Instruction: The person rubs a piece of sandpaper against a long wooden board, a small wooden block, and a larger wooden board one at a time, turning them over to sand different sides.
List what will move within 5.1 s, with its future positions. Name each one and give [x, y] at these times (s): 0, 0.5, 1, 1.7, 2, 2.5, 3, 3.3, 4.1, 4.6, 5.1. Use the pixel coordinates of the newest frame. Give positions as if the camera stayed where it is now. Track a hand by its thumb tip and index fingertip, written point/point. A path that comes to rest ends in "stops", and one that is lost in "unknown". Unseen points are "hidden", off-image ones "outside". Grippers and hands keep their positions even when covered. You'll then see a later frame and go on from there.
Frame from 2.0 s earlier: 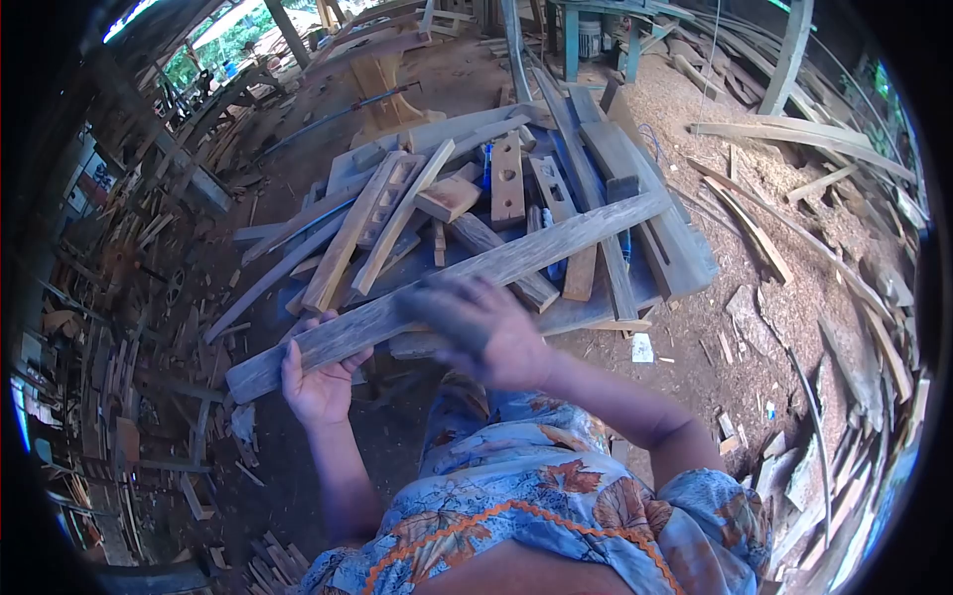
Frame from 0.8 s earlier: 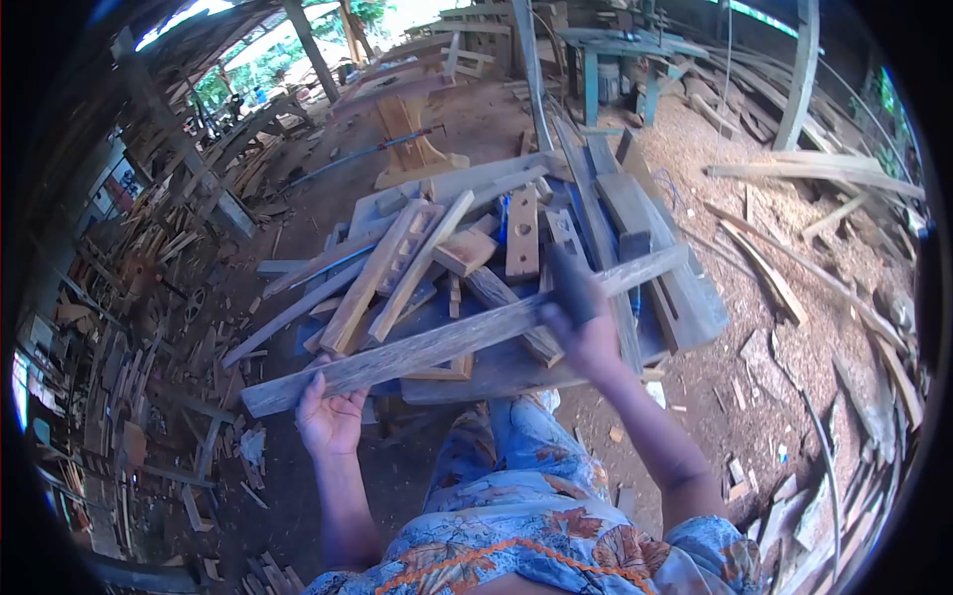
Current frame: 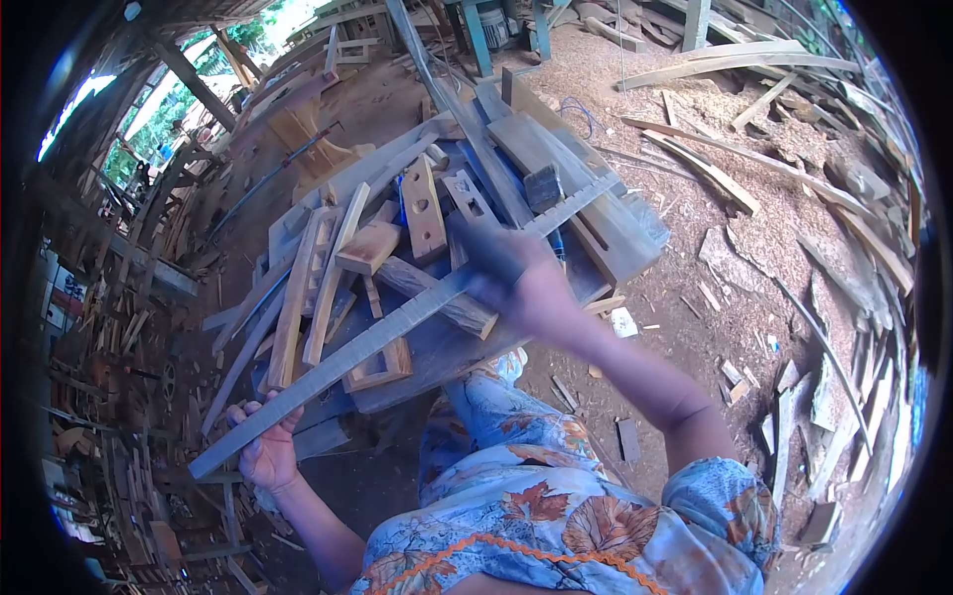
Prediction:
long wooden board with saw slots: [417, 309] [400, 319] [413, 309] [408, 333] [413, 320] [412, 330] [394, 343] [395, 346] [401, 359] stops
dark curled piece of sandpaper: [485, 250] [614, 168] [482, 268] [589, 209] [411, 358] [636, 177] [412, 333] [457, 297] [479, 279] [629, 181] [403, 377]
left hand: [260, 446]/[241, 417] [253, 447]/[243, 417] [241, 425]/[242, 403] [250, 438]/[237, 406] [258, 450]/[238, 408] [263, 456]/[234, 412] [264, 451]/[242, 417] [263, 449]/[248, 420] [272, 467]/[250, 448] stops
right hand: [475, 289]/[462, 225] [597, 184]/[609, 187] [467, 304]/[458, 244] [569, 225]/[581, 197] [421, 386]/[382, 340] [621, 183]/[630, 198] [420, 368]/[391, 311] [455, 329]/[434, 276] [475, 320]/[460, 266] [610, 190]/[628, 189] [414, 407]/[368, 363]

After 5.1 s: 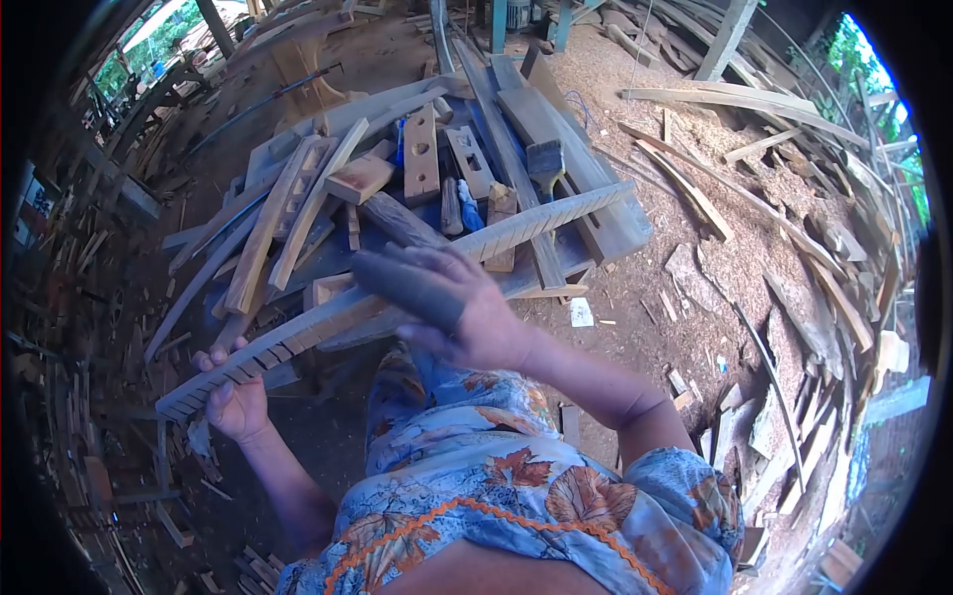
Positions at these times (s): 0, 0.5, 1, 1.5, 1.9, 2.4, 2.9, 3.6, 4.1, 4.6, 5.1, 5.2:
long wooden board with saw slots: [390, 286] [381, 273] [383, 260] [389, 254] [382, 252] [382, 252] [369, 263] [400, 253] [402, 248] [392, 253] [374, 273] [369, 276]
dark curled piece of sandpaper: [408, 290] [617, 174] [444, 259] [600, 165] [424, 253] [602, 154] [378, 288] [514, 191] [529, 186] [495, 175] [487, 187] [547, 162]
left hand: [224, 390]/[203, 367] [211, 372]/[201, 333] [210, 355]/[203, 320] [208, 334]/[219, 327] [211, 330]/[222, 331] [212, 332]/[220, 333] [214, 338]/[224, 340] [218, 344]/[218, 341] [220, 342]/[223, 336] [216, 342]/[221, 338] [203, 347]/[211, 346] [201, 347]/[209, 348]
right hand: [409, 329]/[376, 266] [593, 186]/[609, 183] [428, 297]/[426, 241] [575, 169]/[588, 172] [425, 285]/[410, 231] [582, 161]/[591, 165] [387, 312]/[366, 258] [483, 215]/[496, 179] [514, 207]/[521, 164] [481, 200]/[488, 155] [476, 213]/[471, 173] [530, 175]/[536, 150]

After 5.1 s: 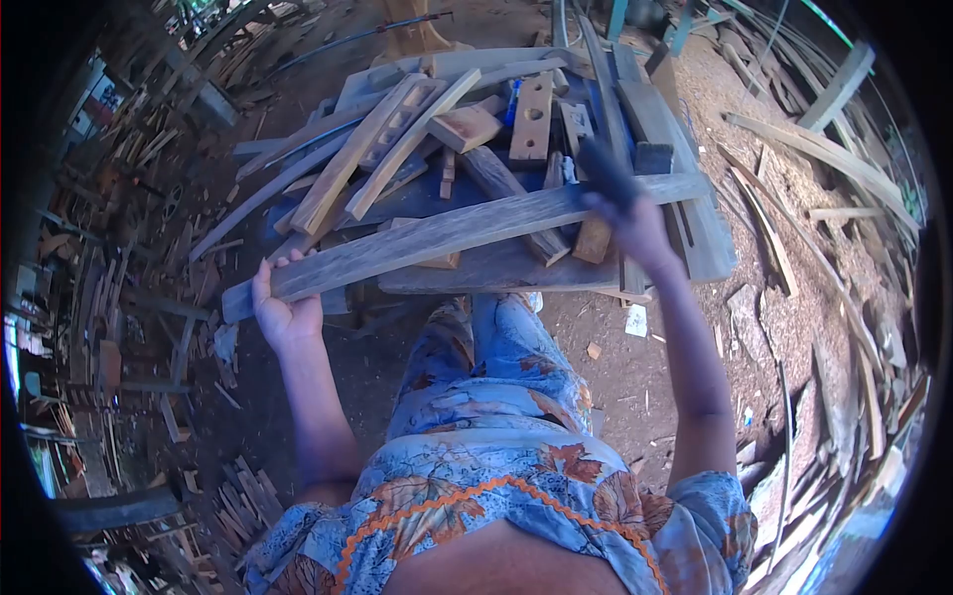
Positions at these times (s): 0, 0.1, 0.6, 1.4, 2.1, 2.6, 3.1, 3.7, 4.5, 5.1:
long wooden board with saw slots: [465, 228] [460, 229] [436, 237] [367, 251] outside [592, 116] [468, 228] [462, 240] stops
dark curled piece of sandpaper: [608, 174] [666, 167] [494, 222] [477, 203] hidden outside [549, 243] [529, 252] [684, 190] [629, 198]
left hand: [259, 261]/[268, 262] [258, 261]/[266, 263] [257, 263]/[265, 265] [219, 275]/[232, 268] [419, 316]/[434, 258] [514, 255]/[514, 181] [323, 270]/[352, 226] [328, 269]/[347, 239] [336, 265]/[348, 239] [339, 265]/[348, 241]
right hand: [591, 197]/[595, 155] [647, 175]/[657, 151] [489, 252]/[481, 196] [479, 256]/[454, 170] unknown

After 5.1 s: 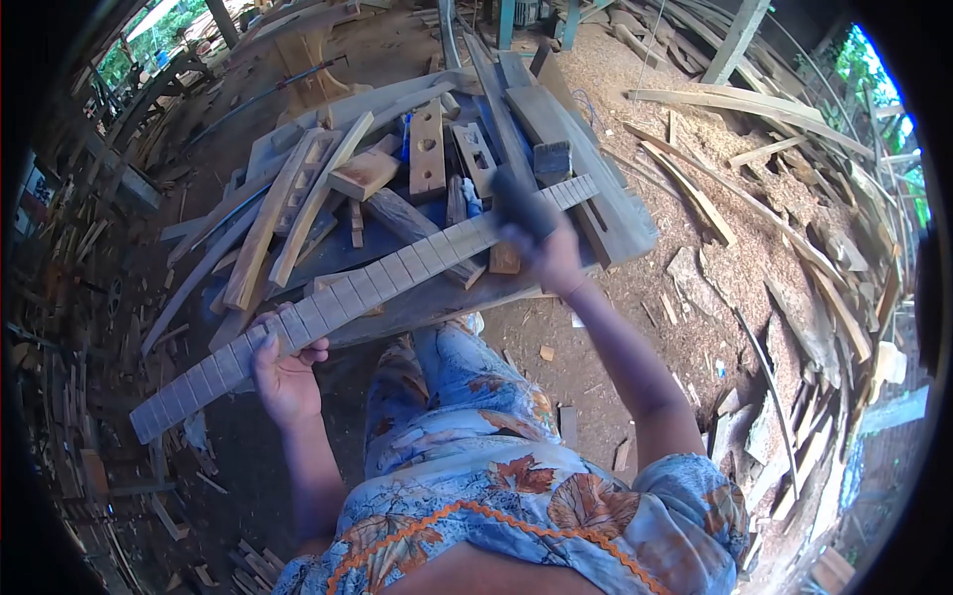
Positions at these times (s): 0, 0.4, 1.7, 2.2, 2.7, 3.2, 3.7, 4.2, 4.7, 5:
long wooden board with saw slots: [375, 283] [378, 282] [357, 305] [338, 317] [351, 312] [368, 306] [375, 295] [362, 270] [368, 262] [371, 260]
dark curled piece of sandpaper: [521, 205] [529, 201] [572, 180] [382, 253] [573, 177] [481, 219] [606, 171] [585, 179] [477, 216] [602, 164]
left hand: [266, 336]/[271, 311] [267, 337]/[271, 310] [287, 376]/[272, 311] [287, 375]/[274, 313] [288, 377]/[277, 316] [292, 384]/[277, 318] [281, 370]/[253, 300] [264, 339]/[258, 291] [249, 307]/[263, 297] [248, 312]/[268, 305]
right hand: [508, 230]/[512, 189] [508, 224]/[516, 180] [553, 200]/[560, 190] [379, 301]/[361, 227] [555, 194]/[564, 179] [458, 246]/[462, 189] [583, 185]/[593, 189] [556, 188]/[573, 180] [465, 249]/[470, 197] [582, 173]/[593, 172]

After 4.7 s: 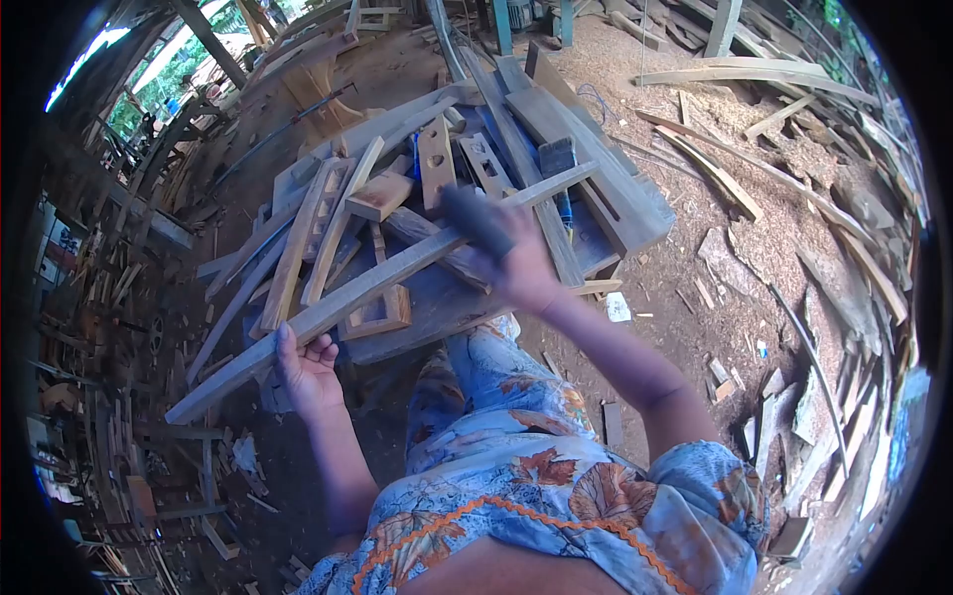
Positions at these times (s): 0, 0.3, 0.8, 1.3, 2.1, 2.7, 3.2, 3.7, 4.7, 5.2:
long wooden board with saw slots: [384, 277] [388, 275] [384, 279] [389, 279] [395, 273] [393, 277] [388, 282] [397, 282] [285, 260] [298, 271]
dark curled piece of sandpaper: [478, 222] [604, 154] [409, 269] [591, 158] [576, 155] [448, 266] [557, 176] [510, 202] [606, 169] [603, 169]
left hand: [278, 326]/[292, 317] [278, 332]/[297, 325] [278, 339]/[295, 327] [290, 336]/[310, 329] [290, 335]/[309, 329] [291, 338]/[305, 333] [296, 363]/[307, 309] [285, 328]/[312, 328] [241, 302]/[263, 294] [257, 304]/[283, 297]
right hand: [472, 254]/[468, 206] [585, 166]/[597, 164] [418, 301]/[396, 248] [568, 170]/[583, 175] [558, 171]/[571, 166] [444, 298]/[437, 243] [537, 192]/[550, 167] [498, 232]/[501, 183] [595, 186]/[608, 151] [592, 183]/[606, 148]

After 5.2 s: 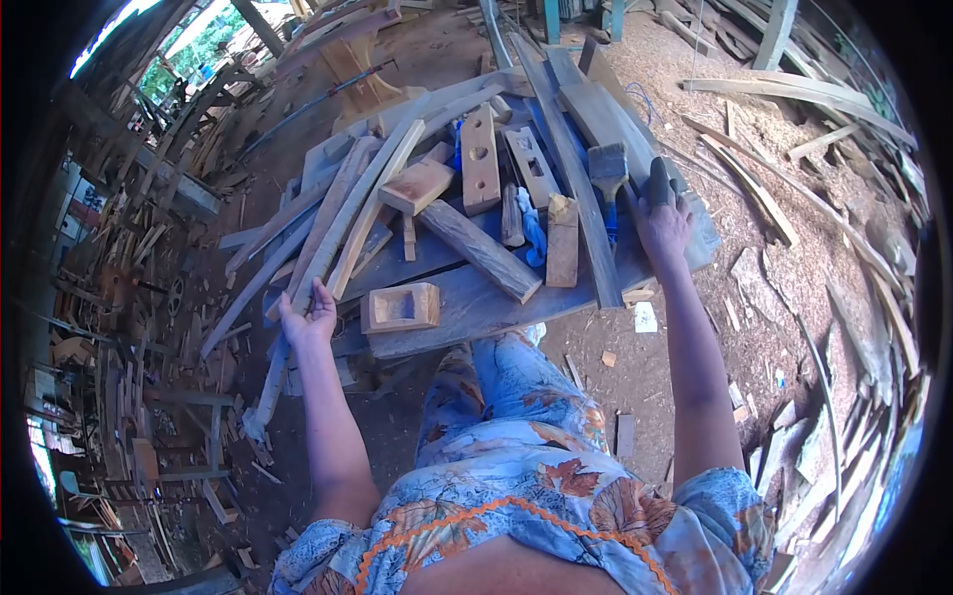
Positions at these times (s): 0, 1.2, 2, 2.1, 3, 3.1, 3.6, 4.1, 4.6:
long wooden board with saw slots: [323, 256] [342, 230] stops
dark curled piece of sandpaper: [657, 186] [664, 187] [669, 189] [678, 184] [600, 212] [564, 234] [566, 214] [509, 267] [684, 146]
long plain wooden board: [572, 167] [598, 165] [466, 174] [450, 179] [506, 282] [500, 278] [485, 272] [479, 253] [498, 244]
left hand: [277, 290]/[306, 284] [613, 256]/[616, 265] [411, 377]/[430, 322] [365, 404]/[401, 347] [304, 406]/[362, 382] [283, 395]/[346, 368] [245, 427]/[282, 378] [212, 421]/[255, 372] [217, 401]/[246, 373]
right hand: [644, 199]/[662, 163] [644, 201]/[669, 165] [647, 198]/[676, 170] [659, 199]/[678, 193] [578, 237]/[597, 196] [543, 267]/[560, 213] [552, 251]/[555, 202] [507, 305]/[498, 249] [665, 155]/[676, 166]

